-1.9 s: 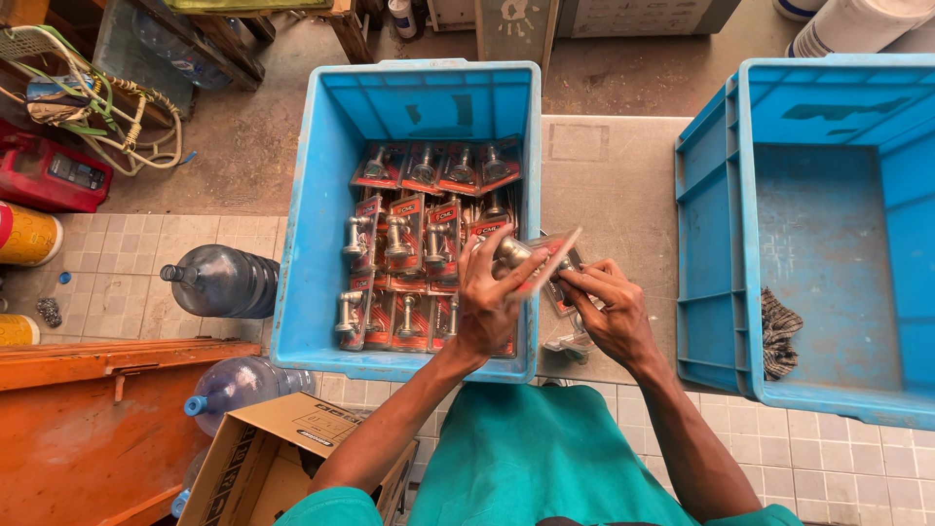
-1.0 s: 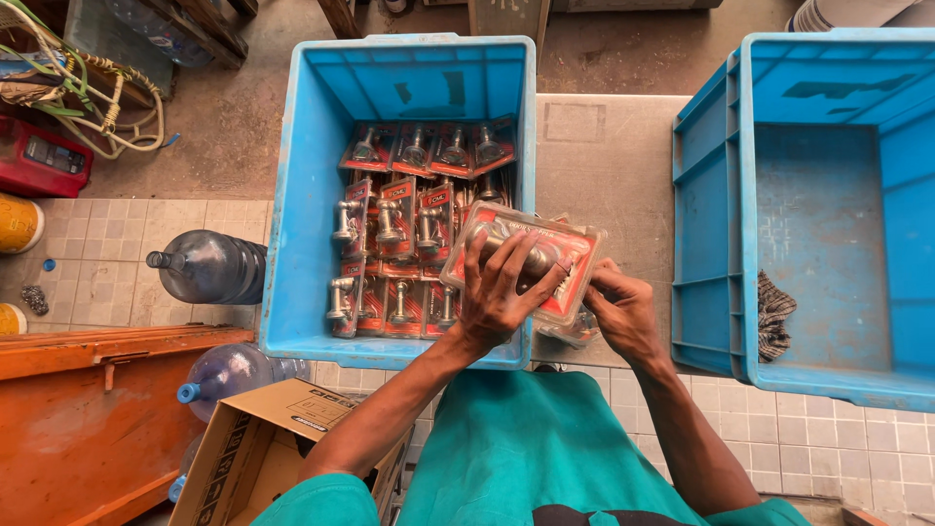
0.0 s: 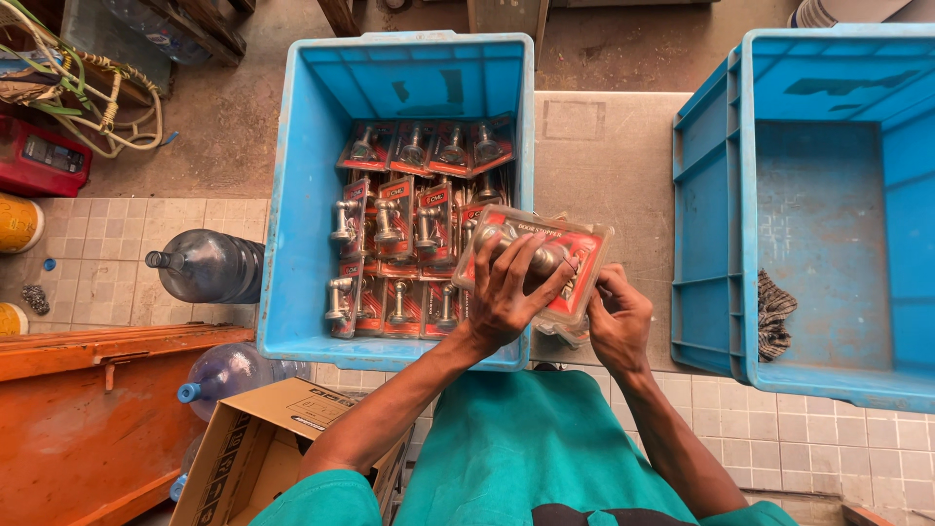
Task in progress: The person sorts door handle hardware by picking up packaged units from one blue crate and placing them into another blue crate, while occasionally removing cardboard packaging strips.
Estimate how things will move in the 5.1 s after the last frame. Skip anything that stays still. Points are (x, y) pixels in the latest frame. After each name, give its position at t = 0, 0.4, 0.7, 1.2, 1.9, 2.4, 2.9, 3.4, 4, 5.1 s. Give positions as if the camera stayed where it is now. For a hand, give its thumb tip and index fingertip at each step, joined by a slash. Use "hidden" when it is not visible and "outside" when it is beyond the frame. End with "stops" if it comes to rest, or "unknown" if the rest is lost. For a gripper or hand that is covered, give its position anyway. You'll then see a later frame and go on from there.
door stopper in red blister pack: (533, 263) (545, 264) (544, 252) (553, 265) (559, 252) (560, 254) (569, 275) (589, 269) (578, 290) (602, 289)
left hand: (554, 279)/(574, 263) (565, 280)/(585, 266) (565, 269)/(586, 259) (576, 280)/(594, 268) (593, 274)/(604, 263) (592, 275)/(603, 265) (606, 302)/(614, 290) (619, 296)/(626, 284) (595, 308)/(617, 303) (633, 352)/(645, 292)
right hand: (579, 280)/(574, 275) (586, 281)/(581, 275) (582, 291)/(582, 273) (600, 287)/(596, 286) (598, 268)/(607, 256) (590, 271)/(599, 260) (619, 261)/(623, 257) (623, 281)/(623, 282) (671, 267)/(668, 267) (671, 277)/(669, 274)

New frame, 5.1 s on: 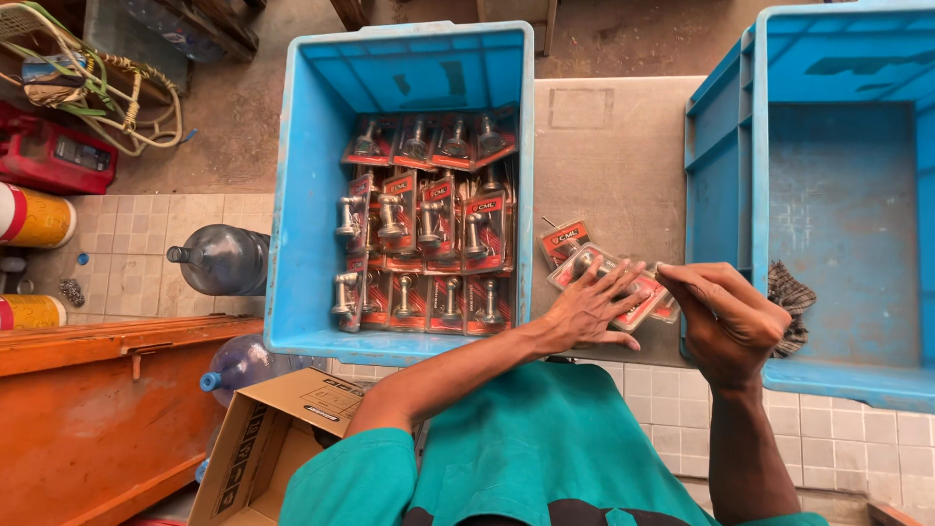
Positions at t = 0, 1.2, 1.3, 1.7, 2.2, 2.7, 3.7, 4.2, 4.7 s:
door stopper in red blister pack: (606, 285) (592, 265) stops
door stopper in red blister pack: (348, 297) (348, 297) (348, 297) (348, 297) (348, 297) (362, 314) (443, 249) (542, 212) (535, 239)
left hand: (638, 349)/(651, 287) (609, 296)/(621, 271) (598, 299)/(619, 271) (605, 284)/(624, 256) (397, 295)/(411, 267) (389, 270)/(390, 272) (478, 223)/(483, 198) (531, 190)/(503, 121) (507, 213)/(544, 194)
right hand: (667, 274)/(664, 271) (615, 295)/(609, 292) (615, 295)/(610, 292) (584, 275)/(572, 284) (463, 272)/(451, 273) (430, 280)/(415, 273) (488, 244)/(488, 242) (584, 226)/(587, 215) (635, 236)/(612, 216)

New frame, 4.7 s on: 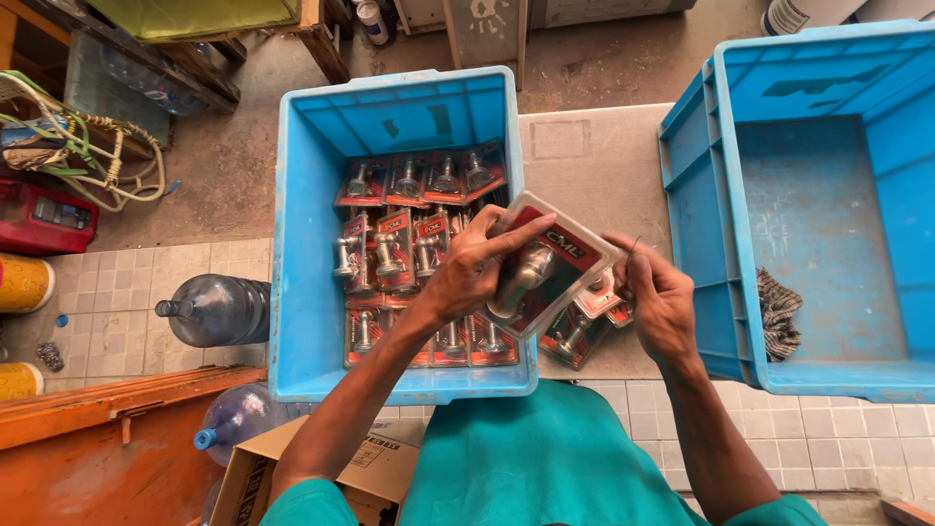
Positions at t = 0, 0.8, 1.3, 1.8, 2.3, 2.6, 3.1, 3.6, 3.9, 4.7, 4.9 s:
door stopper in red blister pack: (544, 266) (553, 247) (518, 233) (511, 242) (510, 237) (511, 233) (512, 239) (515, 247) (512, 244) (513, 240) (506, 238)
thin metal wire: (631, 256) (648, 254) (654, 267) (620, 237) (617, 232) (623, 228) (626, 243) (621, 251) hidden hidden hidden
left hand: (510, 242)/(545, 223) (558, 274)/(585, 240) (524, 251)/(558, 227) (512, 259)/(549, 234) (505, 257)/(548, 232) (504, 256)/(552, 230) (506, 260)/(553, 236) (514, 265)/(556, 243) (513, 263)/(551, 241) (512, 258)/(557, 239) (504, 256)/(549, 239)
right hand: (633, 255)/(609, 237) (614, 263)/(602, 254) (630, 274)/(607, 249) (617, 258)/(605, 242) (609, 248)/(613, 232) (622, 239)/(619, 236) (625, 254)/(619, 244) (626, 257)/(625, 246) (667, 250)/(651, 242) (600, 258)/(600, 250) (590, 264)/(592, 257)

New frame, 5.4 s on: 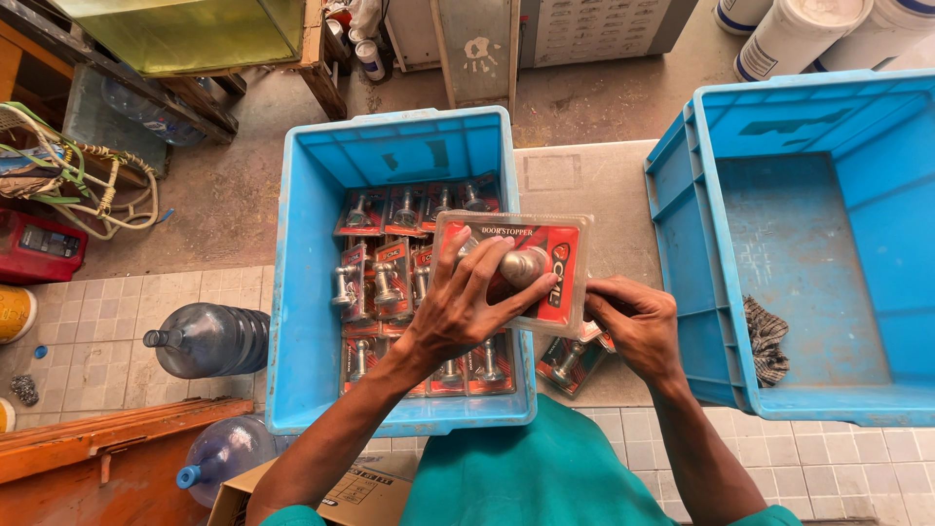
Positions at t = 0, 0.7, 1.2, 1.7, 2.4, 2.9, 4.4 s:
door stopper in red blister pack: (513, 273) (508, 274) (507, 275) (519, 275) (571, 273) (563, 276) (551, 280)
left hand: (516, 287)/(554, 278) (516, 290)/(549, 280) (516, 291)/(549, 280) (517, 291)/(549, 274) (551, 301)/(581, 273) (547, 302)/(571, 272) (550, 303)/(574, 277)
right hand: (579, 291)/(574, 287) (577, 294)/(572, 289) (577, 296)/(572, 291) (578, 294)/(574, 289) (612, 294)/(609, 293) (603, 289)/(600, 288) (599, 289)/(596, 287)

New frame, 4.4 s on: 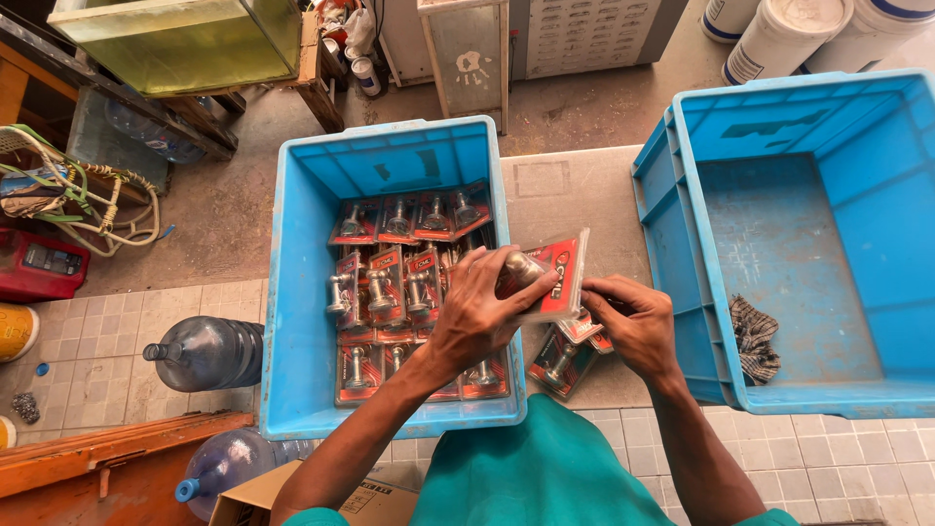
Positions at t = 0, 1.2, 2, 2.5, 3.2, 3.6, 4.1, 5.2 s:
door stopper in red blister pack: (532, 279) (538, 284) (543, 288) (550, 289) (555, 292) (571, 281) (585, 292) (568, 311)
thin metal wire: hidden hidden hidden hidden hidden (613, 243) hidden (566, 275)
left hand: (533, 302)/(554, 276) (551, 300)/(581, 291) (550, 300)/(586, 292) (558, 300)/(592, 290) (566, 306)/(597, 293) (584, 294)/(617, 285) (596, 310)/(624, 304) (526, 323)/(534, 307)
right hand: (579, 288)/(576, 285) (598, 288)/(589, 287) (594, 296)/(587, 290) (606, 294)/(603, 279) (619, 291)/(618, 280) (651, 290)/(660, 258) (625, 292)/(629, 283) (563, 298)/(565, 291)

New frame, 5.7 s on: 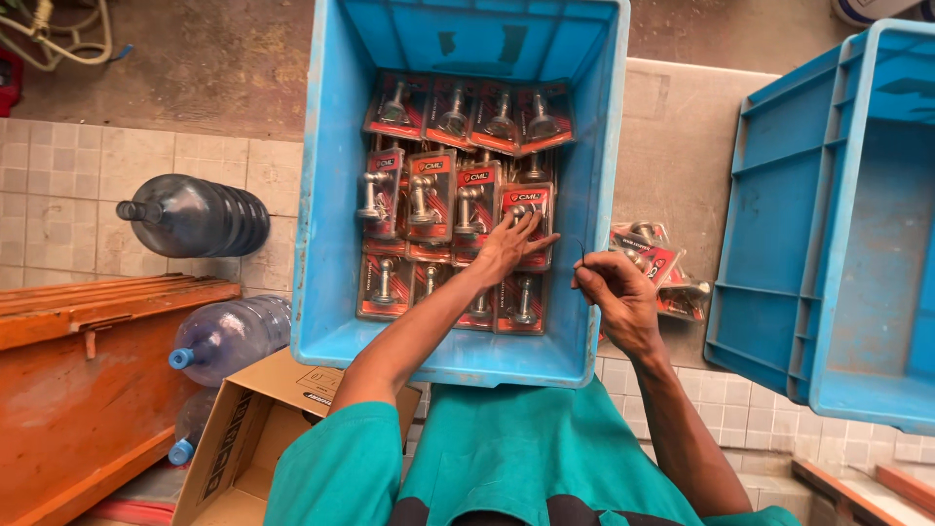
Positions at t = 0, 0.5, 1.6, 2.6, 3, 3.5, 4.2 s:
door stopper in red blister pack: (526, 224) (526, 224) (520, 225) (616, 231) (840, 319) (769, 333) (713, 321)
thin metal wire: (583, 257) (601, 251) hidden (730, 219) hidden hidden hidden
left hand: (515, 246)/(559, 236) (520, 233)/(557, 235) (514, 208)/(504, 182) (591, 234)/(598, 131) (717, 293)/(763, 163) (704, 265)/(740, 203) (652, 263)/(702, 212)
right hand: (581, 271)/(578, 264) (599, 270)/(598, 264) (618, 282)/(619, 276) (720, 252)/(721, 236) (746, 269)/(754, 254) (763, 293)/(763, 277) (729, 287)/(724, 274)

